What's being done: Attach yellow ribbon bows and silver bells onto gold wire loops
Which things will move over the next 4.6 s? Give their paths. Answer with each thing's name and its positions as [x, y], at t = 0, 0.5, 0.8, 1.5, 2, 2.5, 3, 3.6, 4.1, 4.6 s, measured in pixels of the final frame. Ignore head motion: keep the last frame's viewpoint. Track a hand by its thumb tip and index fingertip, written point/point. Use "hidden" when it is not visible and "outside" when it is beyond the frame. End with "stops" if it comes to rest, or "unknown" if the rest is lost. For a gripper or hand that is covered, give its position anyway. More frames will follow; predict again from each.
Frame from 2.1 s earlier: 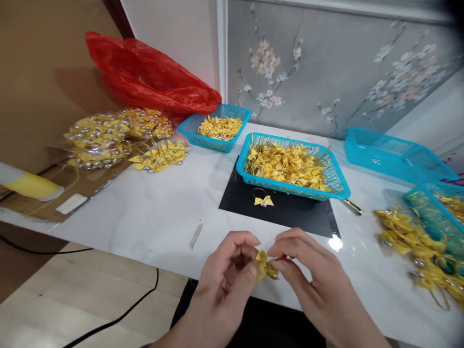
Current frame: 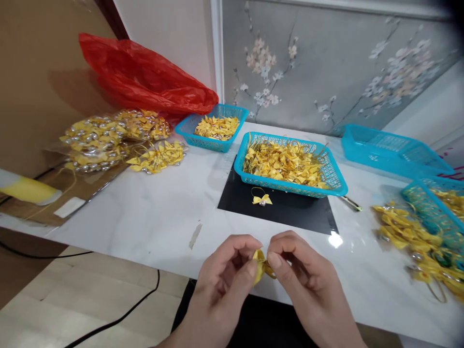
yellow ribbon bow with silver bell and gold loop: [262, 264] [260, 261] [261, 257] [260, 253] [259, 256] [262, 254] [263, 254] [263, 252] [260, 253] [258, 254]
left hand: [257, 257]/[264, 255] [254, 262]/[265, 258] [256, 260]/[263, 263] [257, 258]/[261, 262] [254, 263]/[263, 260] [253, 256]/[264, 262] [258, 253]/[261, 264] [260, 251]/[263, 265] [259, 249]/[261, 262] [262, 255]/[260, 268]
right hand: [272, 256]/[271, 271] [272, 257]/[267, 271] [274, 255]/[267, 265] [276, 251]/[264, 258] [275, 253]/[264, 261] [276, 253]/[268, 264] [279, 253]/[272, 267] [280, 251]/[272, 264] [281, 254]/[268, 256] [279, 254]/[260, 258]

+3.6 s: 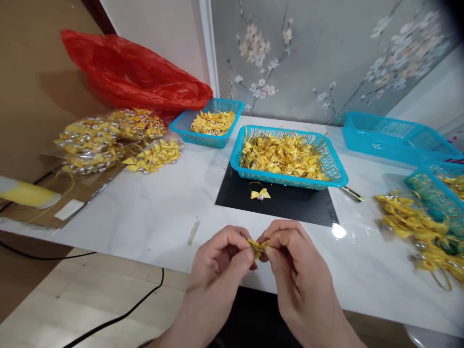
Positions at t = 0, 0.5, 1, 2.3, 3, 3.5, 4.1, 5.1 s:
yellow ribbon bow with silver bell and gold loop: [257, 248] [255, 249] [252, 250] [255, 249] [254, 246] [256, 247] [261, 248] [267, 247]
metal thread snips: [352, 193] [352, 193] [352, 193] [352, 193] [352, 193] [352, 193] [352, 193] [385, 193]
left hand: [255, 247]/[257, 261] [253, 245]/[254, 259] [256, 251]/[254, 264] [257, 243]/[254, 247] [252, 240]/[251, 244] [254, 244]/[252, 245] [260, 250]/[265, 248] [264, 244]/[260, 239]
right hand: [275, 246]/[266, 260] [276, 249]/[262, 252] [274, 250]/[254, 254] [275, 245]/[261, 254] [273, 245]/[271, 262] [274, 244]/[273, 260] [274, 236]/[271, 252] [362, 202]/[355, 200]

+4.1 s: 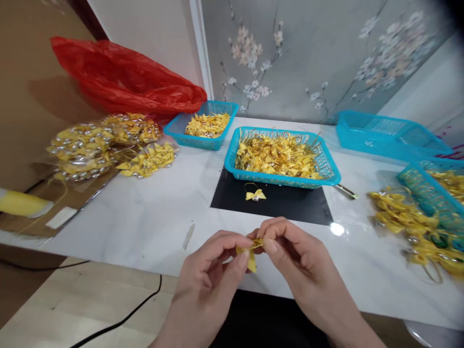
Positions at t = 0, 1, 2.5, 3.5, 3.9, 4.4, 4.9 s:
yellow ribbon bow with silver bell and gold loop: [249, 253] [256, 252] [256, 254] [280, 310] [266, 317] [265, 308] [263, 318]
metal thread snips: [346, 191] [371, 193] [307, 238] [339, 246] stops
left hand: [249, 255]/[254, 253] [252, 249]/[249, 244] [252, 253]/[253, 246] [279, 306]/[276, 281] [272, 342]/[255, 286] [265, 313]/[259, 279] outside/[289, 334]
right hand: [262, 241]/[259, 257] [350, 201]/[344, 200] [310, 247]/[298, 236] [302, 305]/[288, 291] [299, 305]/[291, 323] [296, 300]/[282, 310] [287, 302]/[283, 315]

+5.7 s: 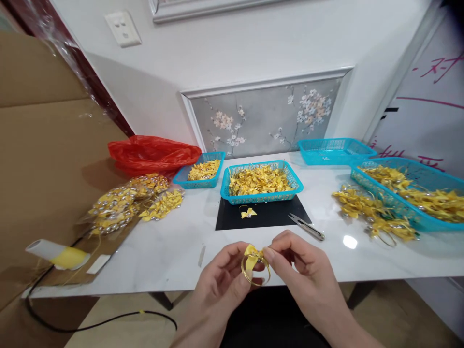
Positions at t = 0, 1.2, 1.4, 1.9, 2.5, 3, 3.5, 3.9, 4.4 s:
yellow ribbon bow with silver bell and gold loop: [254, 260] [260, 265] [260, 266] [259, 267] [250, 272] [255, 275] [256, 280] [257, 282] [252, 280]
metal thread snips: [307, 227] [307, 227] [307, 227] [307, 227] [296, 224] [274, 264] [270, 271] [266, 273] [266, 270]
left hand: [251, 266]/[251, 248] [260, 260]/[261, 271] [260, 260]/[262, 273] [257, 255]/[259, 272] [249, 256]/[251, 270] [256, 262]/[257, 277] [255, 263]/[257, 278] [255, 266]/[257, 282] [250, 264]/[253, 279]
right hand: [267, 250]/[270, 266] [266, 260]/[262, 263] [266, 262]/[265, 267] [269, 263]/[259, 278] [301, 229]/[301, 236] [281, 266]/[264, 256] [275, 269]/[260, 270] [271, 268]/[264, 279] [272, 266]/[257, 267]

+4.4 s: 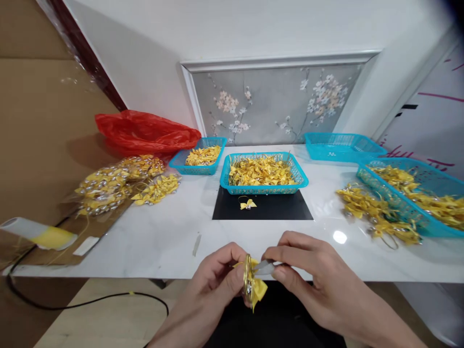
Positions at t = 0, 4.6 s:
metal thread snips: [268, 270] [303, 230]
right hand: [274, 265]/[257, 265] [285, 154]/[285, 150]

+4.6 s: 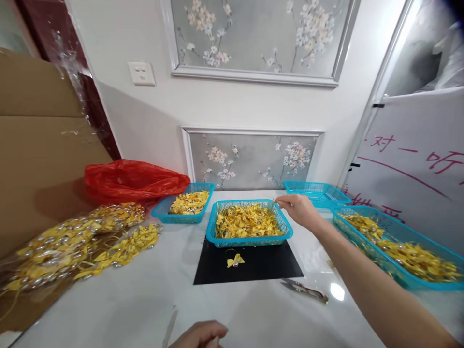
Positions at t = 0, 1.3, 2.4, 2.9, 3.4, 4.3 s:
yellow ribbon bow with silver bell: hidden hidden hidden hidden [220, 257] [249, 311]
right hand: [276, 206]/[275, 202] [206, 196]/[209, 193] [220, 226]/[227, 228] [216, 220]/[217, 217] [222, 238]/[221, 244] [254, 291]/[252, 310]

